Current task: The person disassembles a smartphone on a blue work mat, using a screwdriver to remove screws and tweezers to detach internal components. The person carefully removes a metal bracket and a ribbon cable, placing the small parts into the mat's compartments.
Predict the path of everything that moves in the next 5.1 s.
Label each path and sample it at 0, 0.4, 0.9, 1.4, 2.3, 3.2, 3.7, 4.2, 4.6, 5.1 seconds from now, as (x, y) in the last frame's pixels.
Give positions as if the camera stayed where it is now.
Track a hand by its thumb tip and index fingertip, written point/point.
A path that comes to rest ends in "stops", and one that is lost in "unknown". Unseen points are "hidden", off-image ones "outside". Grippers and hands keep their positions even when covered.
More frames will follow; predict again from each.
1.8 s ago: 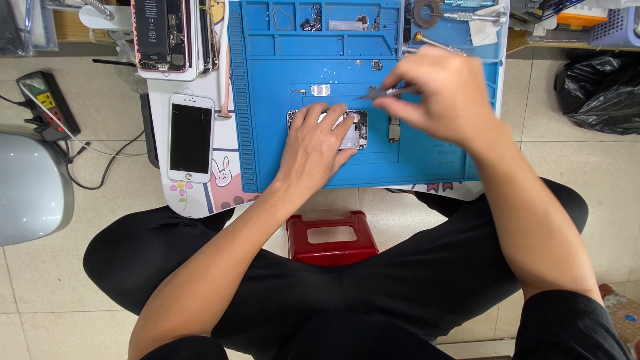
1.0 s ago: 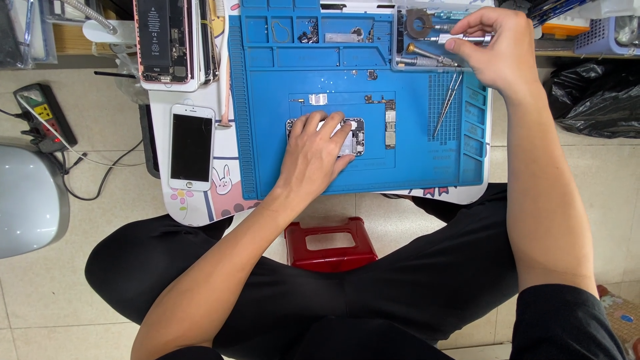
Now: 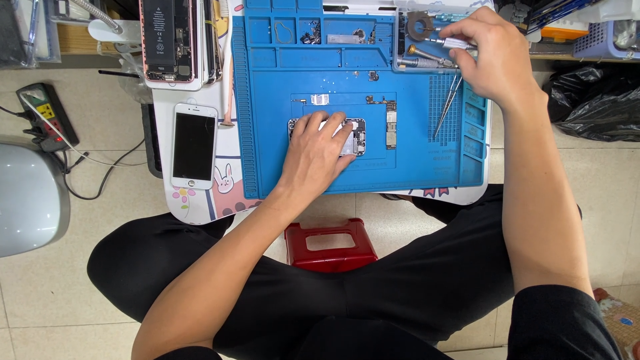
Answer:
silver precision screwdriver: (455, 43) (452, 46) (445, 37) (433, 43) (430, 37) (427, 40) (430, 34) stops
right hand: (454, 49)/(443, 35) (455, 52)/(441, 40) (426, 38)/(427, 33) (429, 46)/(424, 33) (419, 42)/(428, 35) (413, 44)/(421, 48) (422, 39)/(421, 31) (420, 42)/(418, 31) (423, 42)/(420, 31) (415, 38)/(422, 31)

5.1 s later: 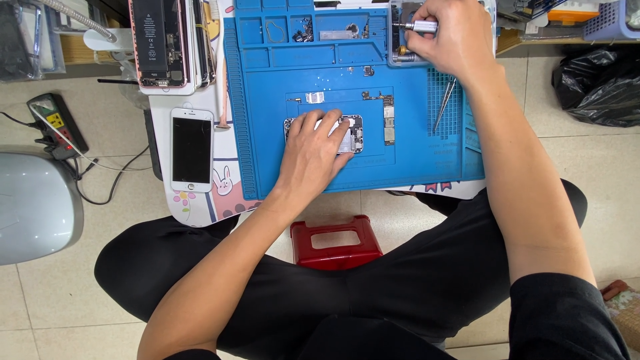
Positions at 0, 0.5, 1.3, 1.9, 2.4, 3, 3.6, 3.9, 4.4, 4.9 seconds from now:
silver precision screwdriver: (420, 26) (447, 20) (447, 30) stops
curved metal tweezers: (444, 104) (444, 104) (444, 104) (444, 101) (403, 91) (369, 107) (365, 111) (365, 111) (370, 106) (371, 107)
right hand: (411, 30)/(417, 22) (435, 22)/(436, 17) (435, 35)/(444, 15) (454, 99)/(444, 92) (385, 103)/(385, 100) (361, 113)/(360, 108) stops

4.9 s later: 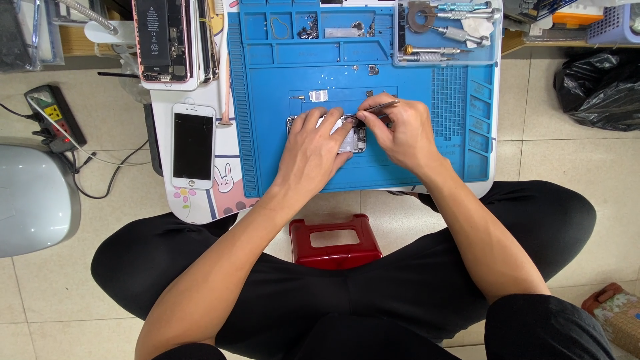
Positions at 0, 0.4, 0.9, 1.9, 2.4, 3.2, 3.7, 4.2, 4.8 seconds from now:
curved metal tweezers: (375, 108) (377, 110) (376, 112) (377, 110) (378, 109) (380, 107) (405, 95) (406, 95) (414, 115)
left hand: (346, 153)/(348, 124) (346, 153)/(348, 125) (346, 153)/(348, 125) (346, 153)/(348, 126) (346, 154)/(348, 125) (346, 153)/(348, 124) (347, 124)/(351, 114) (352, 121)/(356, 121) (355, 113)/(358, 112)
right hand: (363, 111)/(360, 109) (366, 113)/(362, 111) (367, 113)/(363, 110) (366, 114)/(363, 111) (366, 114)/(363, 111) (366, 112)/(362, 111) (382, 102)/(375, 108) (383, 103)/(377, 109) (384, 111)/(383, 113)

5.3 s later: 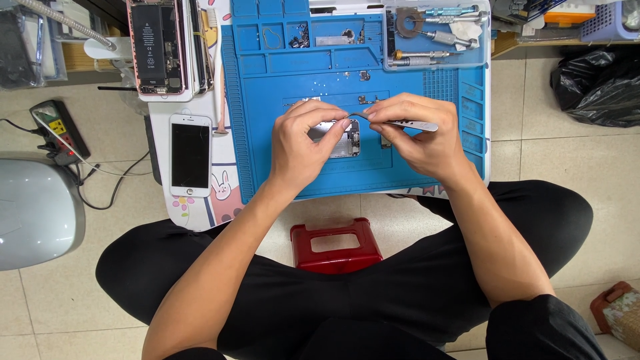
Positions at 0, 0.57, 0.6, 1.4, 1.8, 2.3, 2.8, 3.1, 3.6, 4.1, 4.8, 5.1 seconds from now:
curved metal tweezers: (400, 123) (400, 124) (400, 124) (403, 123) (405, 126) (410, 118) (451, 80) (453, 79) (453, 78) (462, 116) (440, 118) (440, 118)
left hand: (345, 120)/(348, 118) (346, 120)/(349, 119) (346, 120)/(349, 119) (352, 125)/(354, 121) (354, 127)/(356, 123) (359, 136)/(360, 120) (336, 150)/(339, 129) (337, 150)/(337, 132) stops
right hand: (367, 118)/(365, 124) (367, 119)/(365, 126) (367, 119)/(365, 125) (371, 120)/(371, 124) (374, 123)/(373, 127) (381, 120)/(381, 119) (436, 80)/(434, 76) (438, 79)/(436, 75) (434, 75)/(431, 81) (456, 111)/(446, 102) (460, 103)/(444, 93) (444, 40)/(450, 24)

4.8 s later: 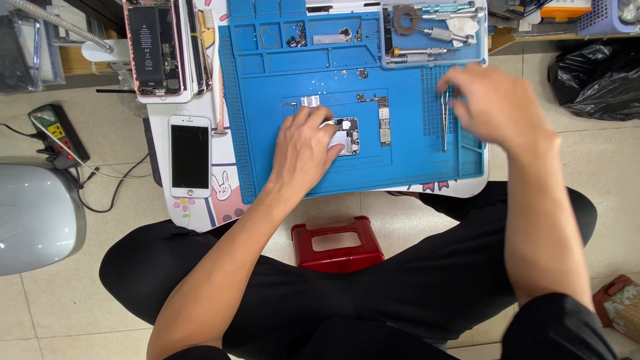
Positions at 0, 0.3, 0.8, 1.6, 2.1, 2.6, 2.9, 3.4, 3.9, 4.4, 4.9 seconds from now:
silver precision screwdriver: (442, 35) (440, 34) (453, 25) (378, 94) (355, 114) (352, 116) (352, 115) (353, 119) (351, 122) (340, 121) (340, 121)
left hand: (340, 145)/(333, 130) (338, 145)/(332, 129) (339, 139)/(333, 127) (337, 125)/(337, 123) (333, 127)/(336, 121) stops
right hand: (458, 99)/(443, 90) (442, 37)/(447, 21) (450, 30)/(454, 17) (370, 104)/(368, 99) (348, 121)/(344, 117) (346, 123)/(343, 118) (346, 123)/(342, 118) (346, 126)/(344, 120) (344, 127)/(344, 121) (342, 122)/(346, 119) (345, 129)/(346, 128)

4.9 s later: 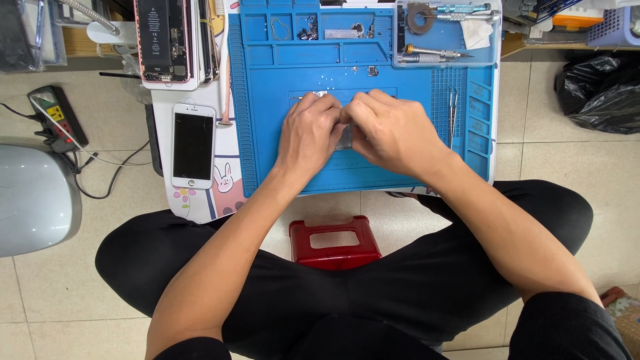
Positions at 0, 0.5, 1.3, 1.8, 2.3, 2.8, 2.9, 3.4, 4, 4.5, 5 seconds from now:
silver precision screwdriver: (350, 117) (349, 117) (351, 116) (351, 117) (354, 121) (356, 119) (362, 116) (481, 21) (459, 34) (453, 36) (453, 36)
curved metal tweezers: (452, 115) (452, 115) (452, 115) (452, 115) (452, 115) (452, 115) (452, 115) (452, 115) (452, 115) (446, 120) (405, 140)
left hand: (338, 125)/(339, 124) (340, 124)/(341, 121) (340, 122)/(342, 120) (341, 120)/(342, 118) (340, 120)/(344, 120) (341, 121)/(344, 118) (341, 122)/(345, 119) (340, 124)/(345, 110) (342, 140)/(340, 123) (344, 139)/(340, 122) (340, 149)/(344, 125)
right hand: (354, 125)/(356, 124) (351, 120)/(358, 115) (353, 121)/(356, 110) (354, 122)/(352, 112) (357, 130)/(350, 118) (365, 124)/(354, 117) (367, 121)/(361, 110) (469, 24)/(473, 14) (456, 37)/(456, 28) (451, 107)/(455, 92) (419, 129)/(414, 110)

